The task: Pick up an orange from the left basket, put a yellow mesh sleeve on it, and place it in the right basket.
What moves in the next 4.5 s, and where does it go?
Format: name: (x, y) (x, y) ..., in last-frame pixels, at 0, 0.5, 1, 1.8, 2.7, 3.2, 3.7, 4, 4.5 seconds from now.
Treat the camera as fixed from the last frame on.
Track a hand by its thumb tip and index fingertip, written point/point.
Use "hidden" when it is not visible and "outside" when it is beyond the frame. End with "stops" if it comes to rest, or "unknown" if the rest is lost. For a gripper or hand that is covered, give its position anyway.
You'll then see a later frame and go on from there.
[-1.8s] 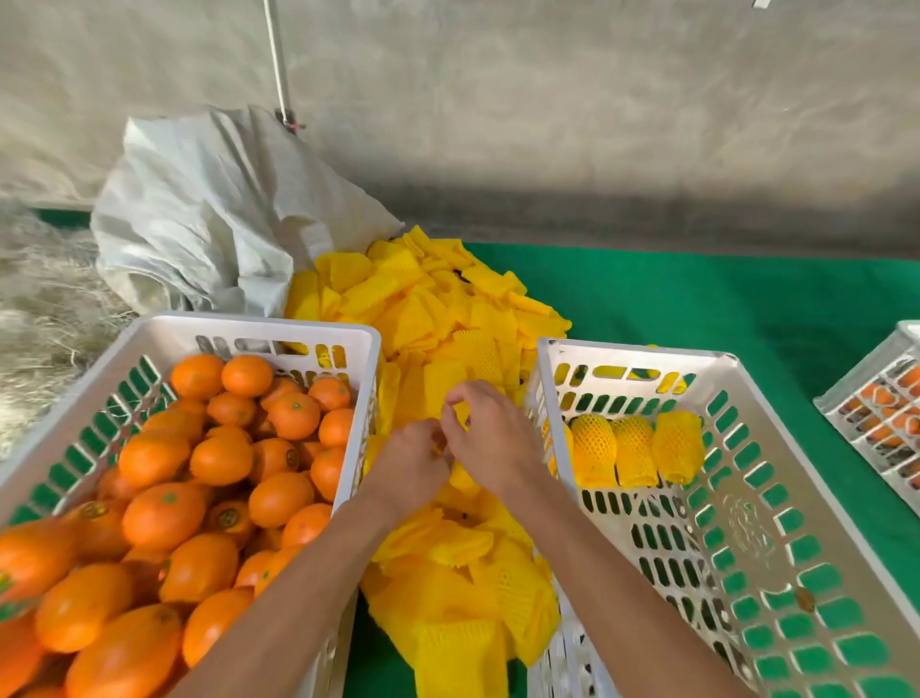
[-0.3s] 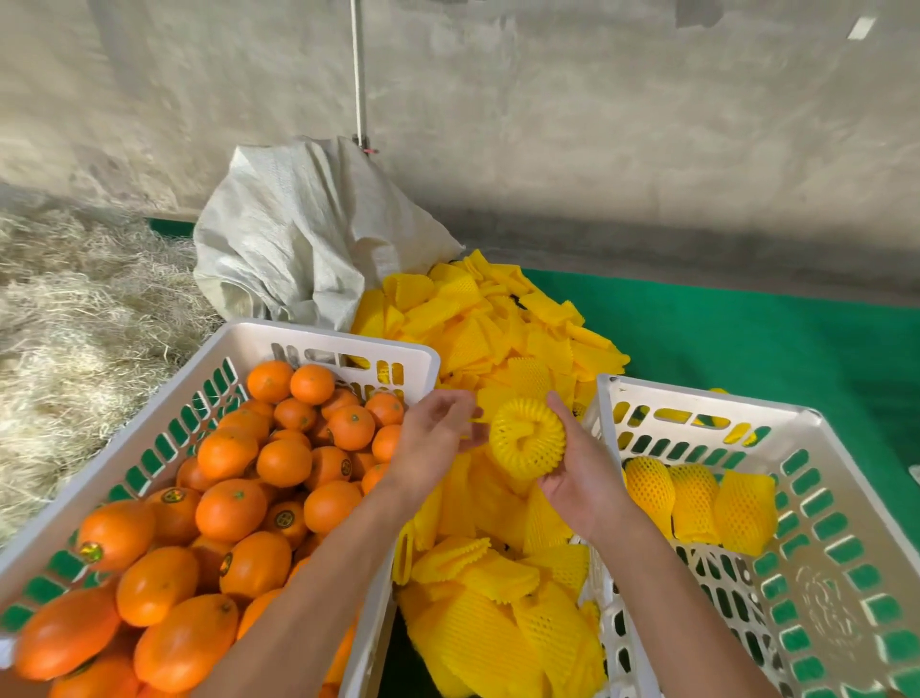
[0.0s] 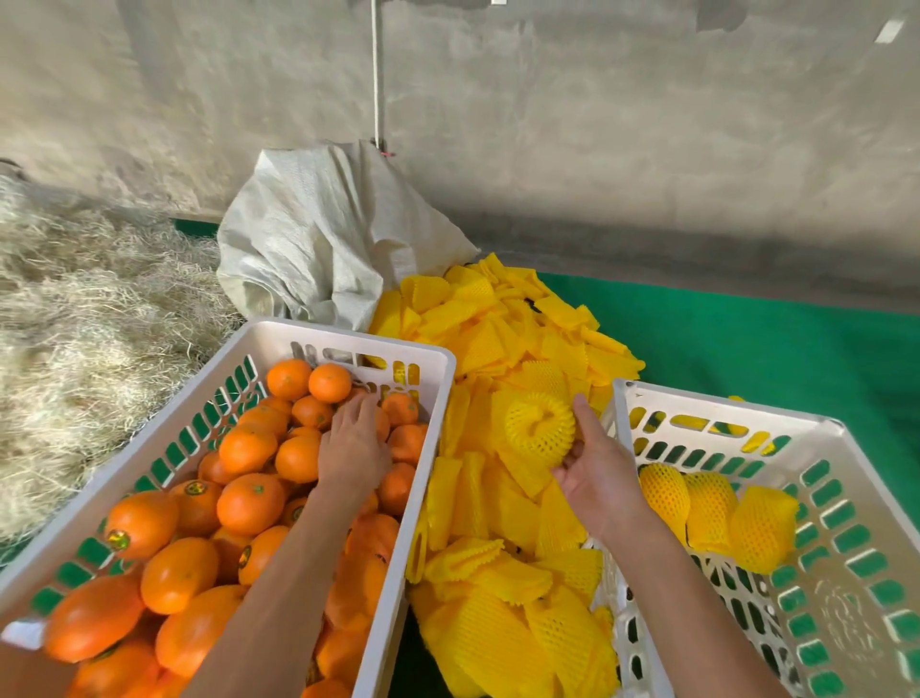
orange: (374, 422) (418, 358) (512, 409) (515, 421) (518, 424) (521, 454) (650, 380) (675, 505) (639, 546)
yellow mesh sleeve: (539, 429) (539, 424) (556, 426) (517, 417) (517, 427) (522, 454) (649, 375) (678, 503) (641, 547)
left hand: (379, 436)/(375, 395) (445, 372)/(403, 334) (524, 434)/(511, 376) (500, 419)/(504, 391) (486, 400)/(510, 403) (509, 415)/(518, 425) (488, 398)/(504, 413) (506, 420)/(518, 436) (513, 447)/(516, 465)
right hand: (572, 399)/(556, 401) (572, 398)/(557, 398) (574, 422)/(556, 401) (495, 441)/(532, 394) (514, 412)/(546, 392) (494, 437)/(509, 406) (617, 382)/(653, 363) (653, 468)/(711, 484) (612, 523)/(658, 529)

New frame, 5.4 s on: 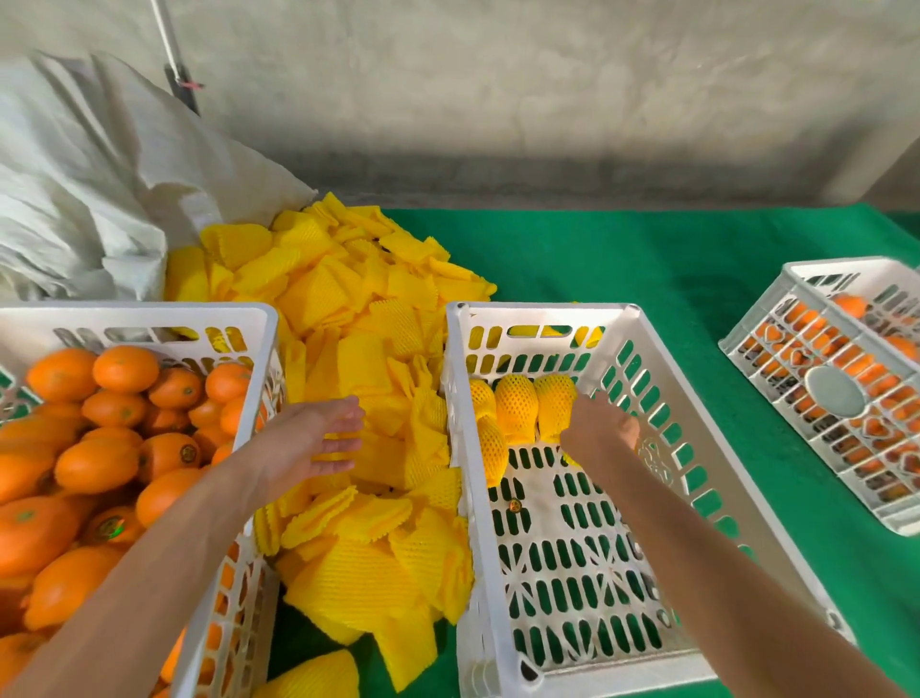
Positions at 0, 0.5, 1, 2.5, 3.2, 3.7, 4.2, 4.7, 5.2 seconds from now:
orange in yellow mesh sleeve: (574, 452) (578, 461) (529, 457) stops
orange: (172, 496) (172, 496) (172, 496) (172, 496) (162, 467) (155, 446) (181, 489) (303, 338) (343, 368)
yellow mesh sleeve: hidden hidden hidden (332, 359) (356, 387) (346, 381) (340, 383) (372, 376) (363, 359)
left hand: (357, 403)/(367, 416) (357, 406)/(366, 418) (361, 409)/(366, 420) (306, 362)/(313, 368) (241, 350)/(248, 350) (182, 477)/(184, 449) (209, 495)/(179, 449) (318, 347)/(330, 335) (344, 352)/(366, 356)
right hand: (573, 429)/(584, 409) (559, 465)/(604, 458) (519, 437)/(546, 459) (347, 350)/(343, 346) (379, 359)/(370, 360) (383, 355)/(382, 349) (362, 362)/(374, 394) (355, 369)/(366, 358) (350, 373)/(355, 352)

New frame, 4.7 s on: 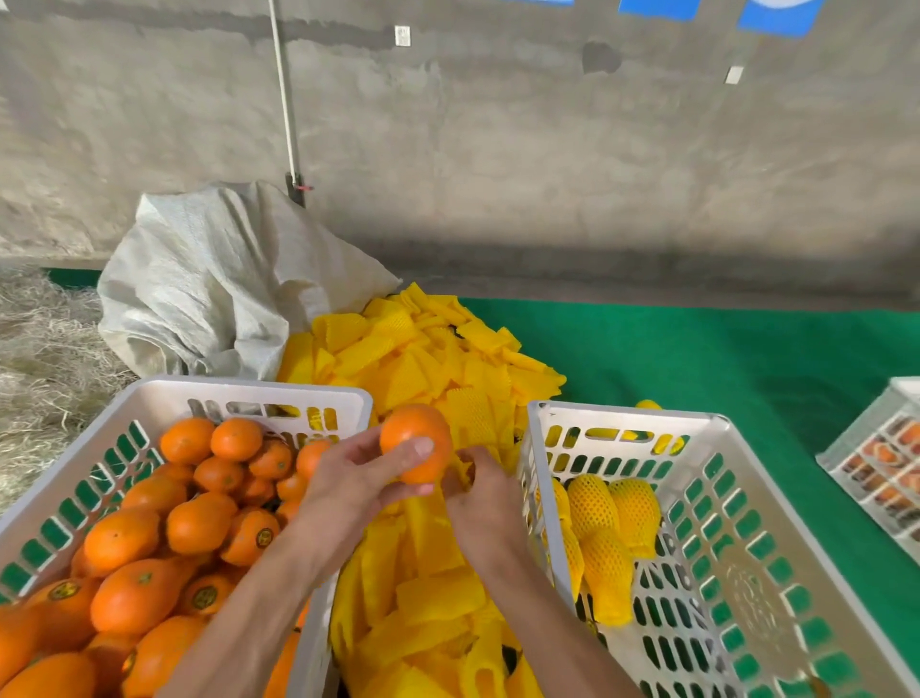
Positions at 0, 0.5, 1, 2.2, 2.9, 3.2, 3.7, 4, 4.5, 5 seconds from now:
orange: (415, 442) (446, 473) (421, 474) (400, 444) (398, 437) (402, 436) (467, 429) (627, 432) (654, 573) (656, 579)
yellow mesh sleeve: (457, 472) (452, 457) (446, 440) (400, 439) (403, 429) (408, 430) (467, 427) (627, 429) (654, 573) (656, 579)
left hand: (427, 451)/(429, 434) (448, 457)/(459, 456) (437, 461)/(435, 457) (396, 471)/(405, 454) (406, 451)/(402, 439) (414, 457)/(382, 419) (449, 477)/(447, 433) (449, 485)/(455, 480) (468, 577)/(467, 553) (410, 596)/(413, 580)
right hand: (442, 465)/(452, 453) (439, 469)/(447, 450) (458, 437)/(461, 476) (405, 486)/(421, 466) (419, 482)/(433, 481) (450, 445)/(435, 473) (468, 415)/(481, 403) (609, 418)/(638, 410) (626, 552)/(682, 540) (641, 529)/(667, 536)

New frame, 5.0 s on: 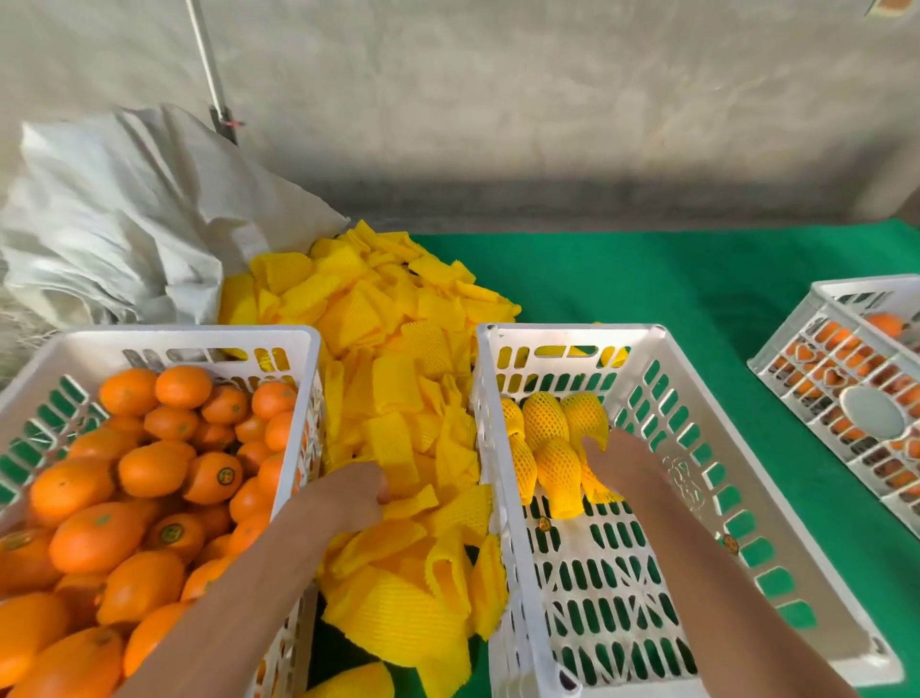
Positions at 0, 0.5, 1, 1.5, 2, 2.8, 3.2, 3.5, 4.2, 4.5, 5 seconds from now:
orange: (253, 502) (253, 502) (253, 502) (253, 502) (267, 439) (288, 345) (363, 364) (355, 387) (370, 387) stops
yellow mesh sleeve: (395, 489) (363, 375) (355, 372) (378, 391) (383, 385) (404, 374) (400, 368) (380, 379) (368, 382) (366, 379) (372, 383)
left hand: (375, 512)/(378, 499) (371, 385)/(355, 412) (370, 372)/(372, 391) (354, 391)/(362, 410) (297, 351)/(304, 341) (305, 350)/(278, 325) (366, 370)/(361, 342) (380, 366)/(373, 355) (347, 378)/(366, 363) (343, 379)/(366, 370) (346, 373)/(357, 397)
right hand: (587, 435)/(611, 439) (390, 386)/(385, 374) (381, 374)/(374, 370) (408, 370)/(393, 373) (434, 357)/(426, 353) (440, 354)/(438, 356) (426, 371)/(419, 357) (394, 381)/(409, 354) (363, 388)/(418, 341) (404, 350)/(429, 348) (354, 394)/(372, 359)

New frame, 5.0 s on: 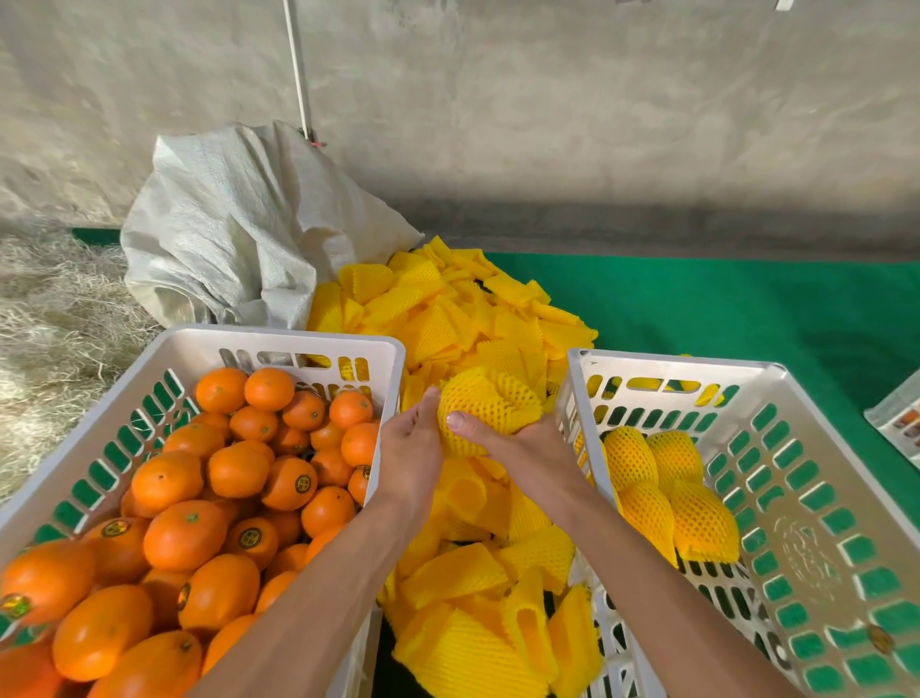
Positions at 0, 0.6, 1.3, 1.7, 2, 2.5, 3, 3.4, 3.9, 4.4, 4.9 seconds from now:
orange: (482, 409) (481, 407) (599, 374) (698, 522) (646, 580) (622, 595) stops
yellow mesh sleeve: (486, 406) (481, 404) (600, 371) (699, 522) (646, 580) (622, 595) stops
orange with sticker: (289, 482) (289, 482) (289, 482) (289, 482) (289, 482) (289, 482) (289, 482) (289, 482) (289, 482) (283, 466) (487, 408)
yellow mesh sleeve: hidden hidden hidden hidden hidden (460, 471) (462, 406) (494, 417) (503, 424) (498, 436) (518, 436)
left hand: (435, 389)/(446, 416) (464, 386)/(488, 381) (467, 397)/(477, 400) (520, 536)/(514, 498) (500, 534)/(497, 507) (449, 487)/(453, 462) (446, 404)/(457, 381) (467, 410)/(473, 404) (405, 370)/(405, 361) (317, 484)/(309, 475) (525, 428)/(480, 377)
right hand: (451, 413)/(470, 378) (482, 390)/(499, 381) (603, 339)/(593, 357) (675, 484)/(717, 498) (609, 538)/(659, 548) (632, 485)/(652, 515) (468, 414)/(475, 400) (519, 399)/(503, 389) (522, 394)/(511, 393) (515, 407)/(507, 414) (524, 400)/(507, 406)

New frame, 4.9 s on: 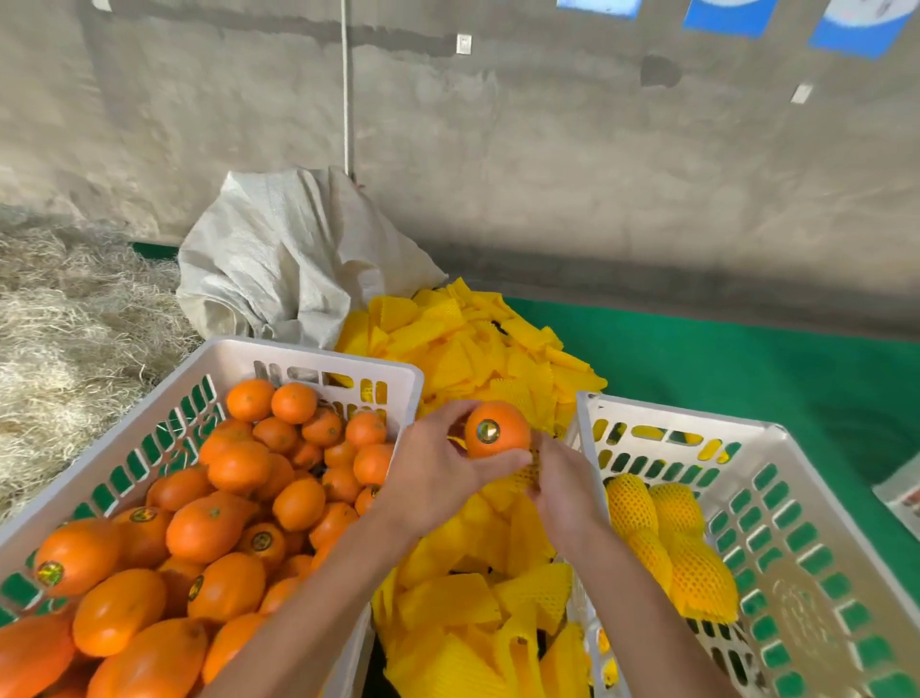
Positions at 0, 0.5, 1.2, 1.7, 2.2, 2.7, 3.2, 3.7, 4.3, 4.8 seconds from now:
orange with sticker: (497, 433) (513, 476) (472, 442) (504, 419) (633, 406) (683, 657) (669, 640) hidden hidden hidden
yellow mesh sleeve: (523, 468) (508, 427) (475, 423) (505, 417) (628, 400) (680, 659) (668, 647) hidden hidden hidden
yellow mesh sleeve: hidden hidden hidden hidden hidden hidden (487, 496) (479, 433) (480, 433) (469, 444)
left hand: (531, 454)/(493, 406) (520, 479)/(517, 448) (491, 435)/(461, 461) (491, 443)/(491, 449) (505, 480)/(518, 457) (463, 576)/(474, 516) (497, 508)/(488, 490) (492, 469)/(464, 462) (458, 440)/(468, 430) (439, 419)/(453, 413)
right hand: (531, 433)/(515, 437) (526, 424)/(514, 428) (495, 434)/(501, 421) (510, 407)/(504, 399) (611, 397)/(627, 408) (637, 618)/(694, 646) (637, 645)/(691, 617) (485, 438)/(498, 436) (508, 418)/(491, 422) (498, 406)/(468, 409)

